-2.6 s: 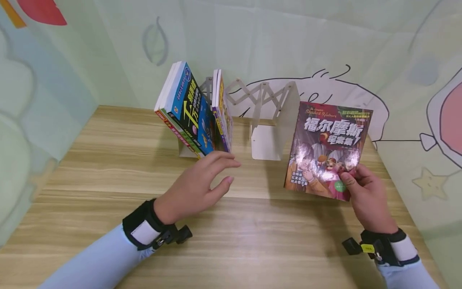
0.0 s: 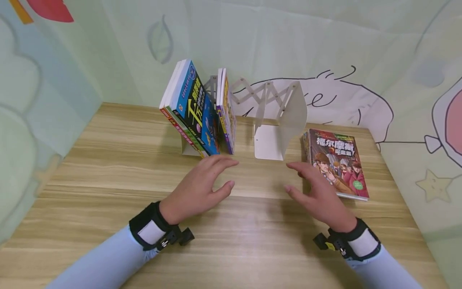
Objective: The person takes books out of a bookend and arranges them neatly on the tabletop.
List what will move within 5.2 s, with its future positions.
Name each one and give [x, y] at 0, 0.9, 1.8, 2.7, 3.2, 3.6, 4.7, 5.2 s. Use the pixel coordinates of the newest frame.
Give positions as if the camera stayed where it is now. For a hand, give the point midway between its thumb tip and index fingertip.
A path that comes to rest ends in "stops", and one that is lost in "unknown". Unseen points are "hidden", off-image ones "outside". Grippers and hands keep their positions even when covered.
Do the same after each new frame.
pale lavender book with red title banner: [229, 111] [229, 111] [228, 103] [231, 112] [232, 127] [237, 143] [270, 181] [289, 164]
left hand: [228, 172] [229, 168] [227, 128] [213, 123] [208, 130] [208, 141] [226, 182] [231, 173]
right hand: [277, 175] [259, 185] [260, 190] [259, 192] [260, 192] [263, 191] [275, 183] [294, 175]

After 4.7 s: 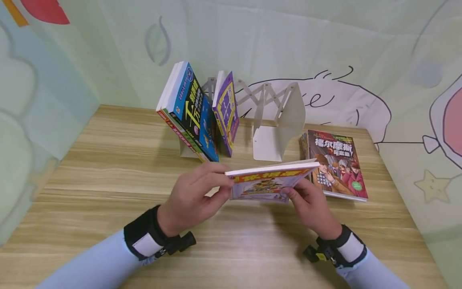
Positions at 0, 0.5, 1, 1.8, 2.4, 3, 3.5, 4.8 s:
pale lavender book with red title banner: [269, 183] [287, 166] [324, 154] [338, 164] stops
left hand: [224, 185] [229, 175] [223, 171] [223, 174] [223, 176] [223, 175] [221, 176] [221, 124]
right hand: [274, 184] [293, 176] [333, 165] [353, 167] [342, 171] [313, 177] [269, 183] [264, 189]

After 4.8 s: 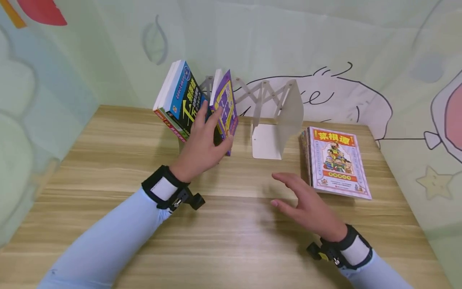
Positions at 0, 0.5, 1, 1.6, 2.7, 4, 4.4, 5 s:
purple book with yellow title panel: [225, 109] [225, 113] [248, 136] [271, 182] [347, 155] [339, 161] stops
left hand: [218, 122] [220, 124] [227, 155] [240, 188] [227, 179] [226, 175] [227, 174] [206, 155]
right hand: [263, 187] [263, 190] [276, 175] [281, 177] [363, 154] [268, 178] [256, 185] [254, 190]

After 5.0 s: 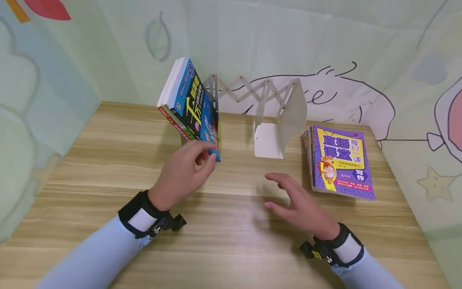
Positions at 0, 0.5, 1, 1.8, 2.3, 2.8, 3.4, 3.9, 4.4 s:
blue book with rabbit in a car: [196, 107] [199, 109] [201, 112] [199, 130] [218, 157] [239, 201] [247, 191] [247, 202] [246, 202]
left hand: [209, 153] [175, 110] [178, 110] [173, 121] [177, 145] [204, 180] [202, 153] [202, 156] [202, 157]
right hand: [256, 188] [257, 191] [259, 192] [262, 190] [263, 186] [257, 188] [268, 190] [263, 195] [265, 189]

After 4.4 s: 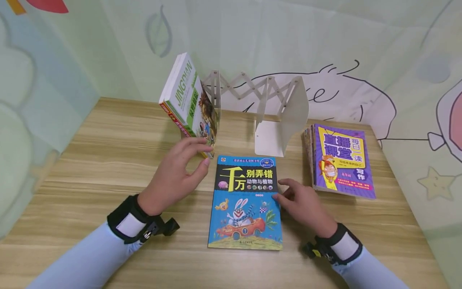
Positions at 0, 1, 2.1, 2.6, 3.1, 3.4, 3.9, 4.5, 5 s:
white and green JINGDIAN book with lion: [193, 104] [193, 104] [196, 104] [199, 107] [203, 111] [202, 120] [198, 115] [244, 163] [246, 171]
left hand: [203, 155] [221, 165] [173, 111] [178, 107] [181, 103] [177, 105] [160, 111] [190, 137] [197, 131]
right hand: [265, 188] [254, 167] [264, 169] [264, 170] [266, 172] [266, 173] [265, 174] [264, 174] [267, 184]

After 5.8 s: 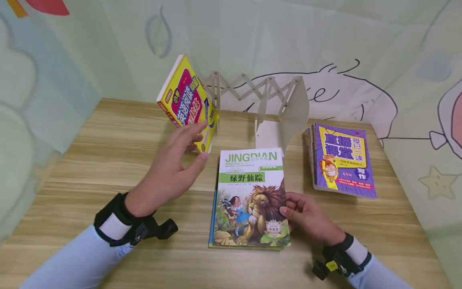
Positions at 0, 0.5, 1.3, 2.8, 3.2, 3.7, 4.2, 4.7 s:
yellow English reading workbook: [189, 103] [189, 103] [189, 103] [191, 106] [188, 111] [176, 101] [176, 112] [236, 187]
left hand: [199, 139] [201, 142] [210, 151] [163, 98] [159, 99] [146, 103] [144, 119] [197, 157]
right hand: [268, 205] [265, 212] [263, 171] [257, 172] [259, 172] [262, 169] [266, 165] [266, 172]

